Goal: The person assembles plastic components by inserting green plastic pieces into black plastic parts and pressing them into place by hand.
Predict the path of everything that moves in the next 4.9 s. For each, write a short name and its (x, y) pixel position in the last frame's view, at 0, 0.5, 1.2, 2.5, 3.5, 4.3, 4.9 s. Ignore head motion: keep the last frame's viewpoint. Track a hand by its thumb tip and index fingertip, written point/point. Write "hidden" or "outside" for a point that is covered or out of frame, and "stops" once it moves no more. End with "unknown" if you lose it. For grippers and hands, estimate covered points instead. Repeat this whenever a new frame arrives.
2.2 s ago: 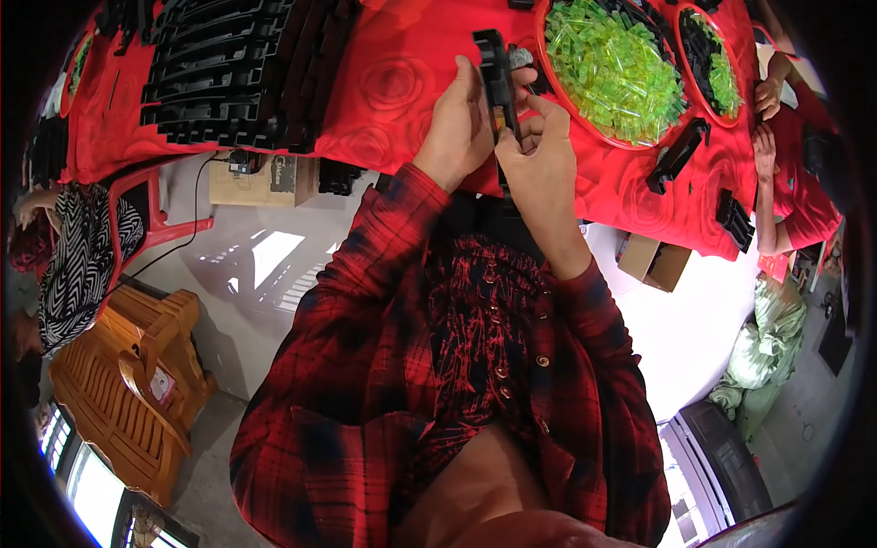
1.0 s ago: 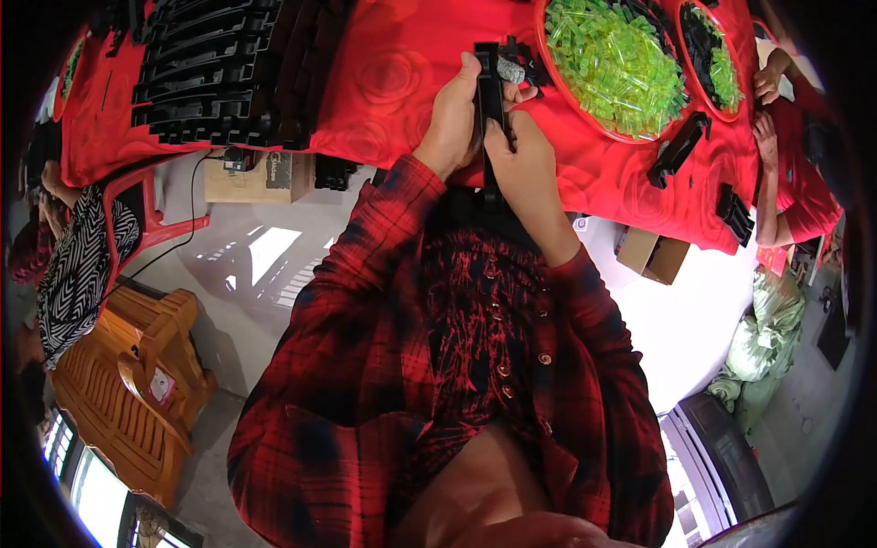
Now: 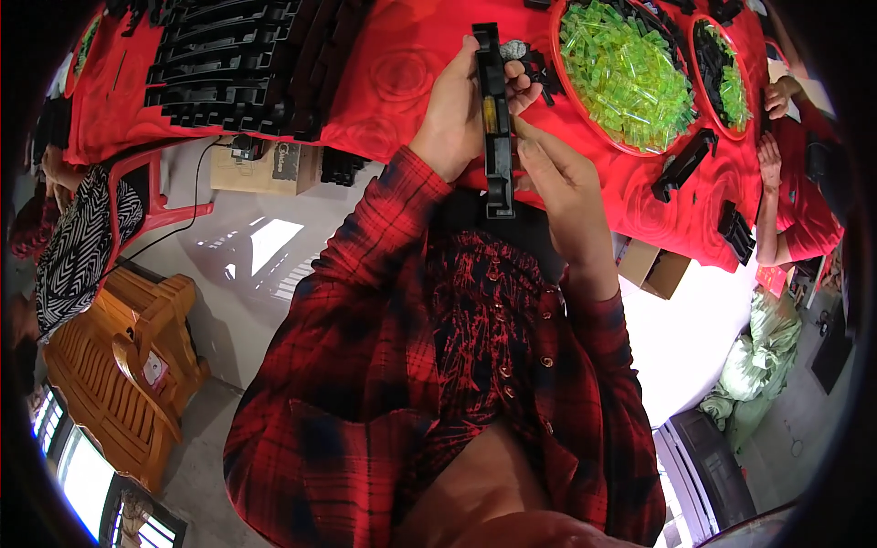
small black plastic strip: hidden hidden hidden (550, 93) (525, 116) (523, 124) (526, 95)
left hand: (465, 39)/(506, 64) (463, 29)/(510, 52) (458, 63)/(521, 99) (493, 105)/(486, 83) (516, 96)/(498, 82) (521, 109)/(515, 98) (489, 87)/(521, 97)
right hand: (524, 145)/(512, 119) (526, 151)/(506, 127) (504, 139)/(495, 118) (552, 106)/(558, 101) (541, 117)/(528, 125) (522, 131)/(518, 107) (537, 96)/(535, 86)

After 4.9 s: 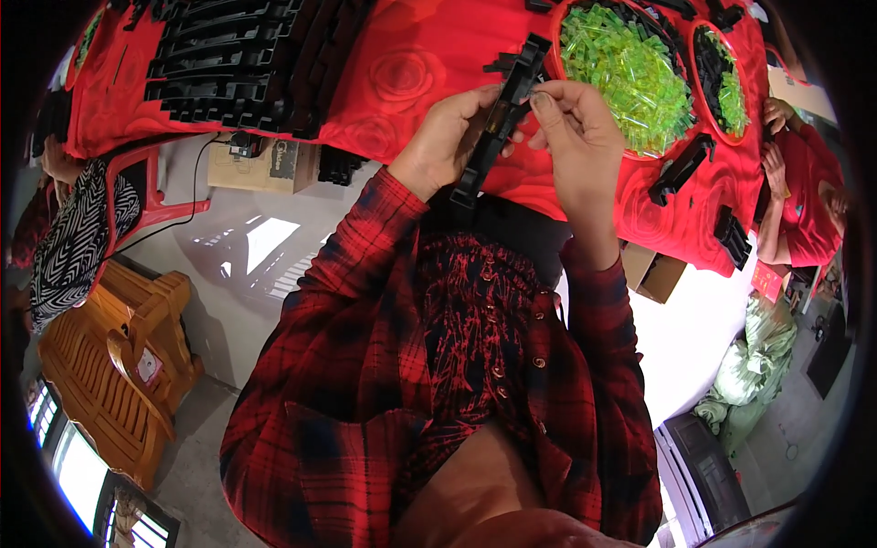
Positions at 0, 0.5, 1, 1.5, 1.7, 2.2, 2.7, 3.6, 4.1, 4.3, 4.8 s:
small black plastic strip: (525, 97) (506, 102) hidden hidden hidden hidden hidden hidden hidden hidden hidden
left hand: (488, 89)/(520, 99) (488, 94)/(509, 96) (497, 98)/(510, 105) (508, 159)/(527, 106) (515, 161)/(532, 110) (532, 135)/(536, 129) (527, 135)/(523, 129) (523, 135)/(529, 133) (532, 135)/(535, 134) (534, 134)/(533, 133) (535, 139)/(533, 143)
right hand: (536, 98)/(534, 89) (511, 112)/(513, 106) (521, 110)/(524, 110) (532, 111)/(537, 111) (535, 113)/(542, 110) (542, 113)/(546, 117) (553, 127)/(545, 118) (590, 117)/(596, 97) (560, 114)/(559, 103) (559, 120)/(564, 105) (560, 132)/(574, 112)

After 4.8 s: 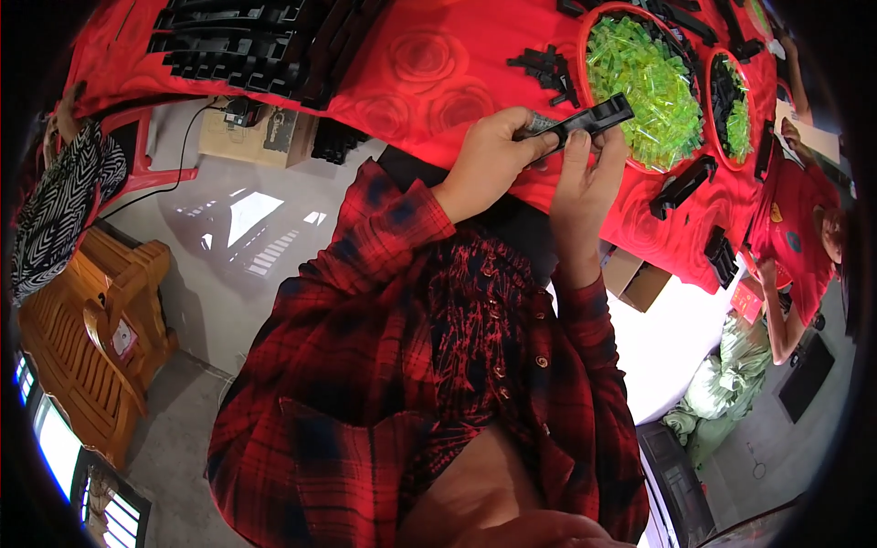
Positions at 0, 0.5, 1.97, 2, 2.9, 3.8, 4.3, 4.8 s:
left hand: (550, 139)/(547, 142) (557, 141)/(553, 144) (485, 64)/(523, 67) (470, 43)/(517, 53) (515, 76)/(524, 78) (536, 90)/(540, 71) (547, 108)/(547, 98) (556, 124)/(552, 111)
right hand: (578, 136)/(593, 118) (575, 139)/(598, 123) (625, 143)/(624, 131) (625, 143)/(625, 131) (498, 165)/(523, 148) (484, 181)/(516, 143) (633, 115)/(630, 84) (637, 90)/(616, 67)

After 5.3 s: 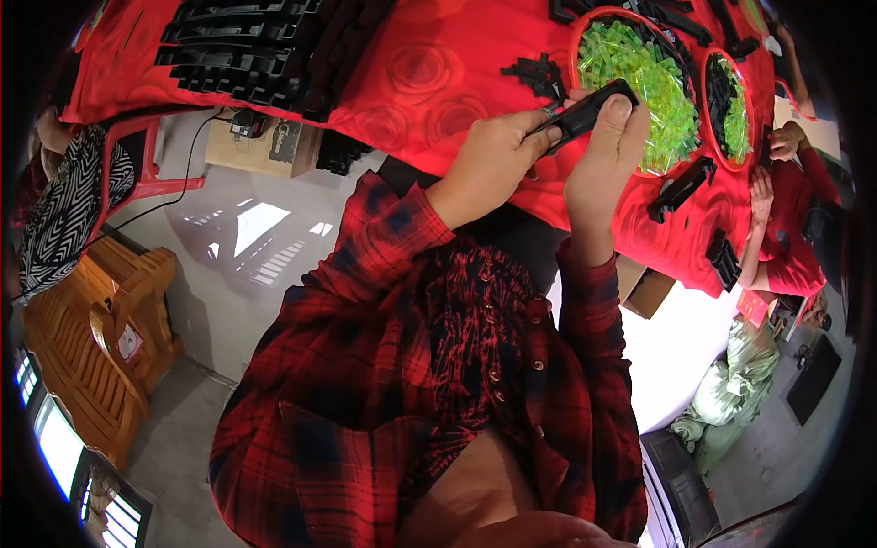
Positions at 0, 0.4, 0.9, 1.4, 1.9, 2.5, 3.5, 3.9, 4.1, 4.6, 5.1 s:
left hand: (556, 135)/(553, 130) (555, 145)/(551, 131) (556, 150)/(549, 156) (538, 158)/(553, 152) (537, 137)/(544, 138) (503, 134)/(502, 123) (516, 147)/(510, 153) (519, 144)/(512, 151) (513, 144)/(508, 149) (498, 151)/(507, 147) (494, 128)/(506, 141)
right hand: (621, 101)/(604, 90) (617, 109)/(603, 98) (608, 128)/(607, 118) (625, 117)/(600, 112) (607, 111)/(577, 109) (576, 116)/(549, 94) (545, 128)/(559, 102) (544, 132)/(559, 108) (541, 135)/(553, 113) (543, 128)/(546, 114) (544, 123)/(541, 109)

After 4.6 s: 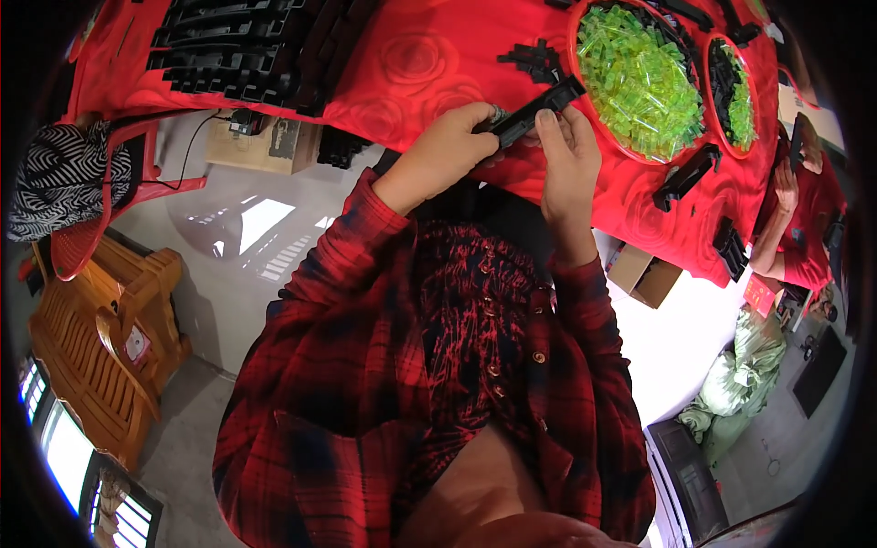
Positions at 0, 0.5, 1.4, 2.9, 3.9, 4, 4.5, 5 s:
green translucent plastic vial: hidden hidden (653, 103) (544, 113) (527, 112) stops
left hand: (497, 140)/(506, 135) (492, 116)/(505, 129) (483, 124)/(483, 101) (493, 106)/(494, 71) stops
right hand: (543, 115)/(546, 100) (544, 110)/(540, 96) (652, 112)/(656, 106) (556, 106)/(554, 98) (529, 114)/(536, 105) stops

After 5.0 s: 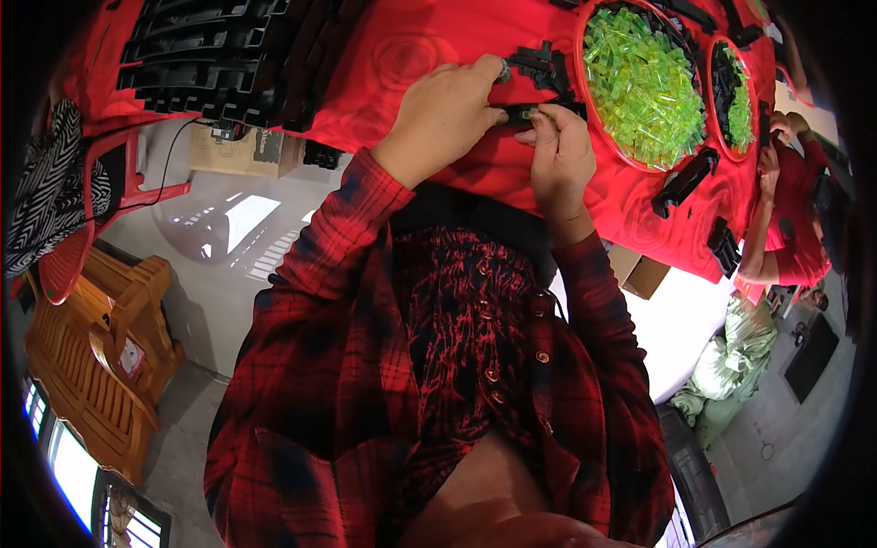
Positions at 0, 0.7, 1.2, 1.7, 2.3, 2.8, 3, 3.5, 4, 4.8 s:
green translucent plastic vial: (528, 115) (526, 119) (567, 116) (557, 144) (552, 137) (553, 136) (537, 126) (512, 118) stops
left hand: (497, 110)/(496, 77) (500, 113)/(500, 81) (490, 117)/(492, 83) (459, 157)/(474, 128) (437, 115)/(427, 67) (459, 116)/(474, 94) (468, 133)/(475, 97) (455, 131)/(452, 97) stops
right hand: (533, 117)/(540, 108) (528, 120)/(535, 111) (576, 120)/(581, 113) (580, 147)/(568, 140) (577, 132)/(563, 130) (573, 138)/(568, 128) (548, 129)/(551, 122) (516, 118)/(522, 110) stops

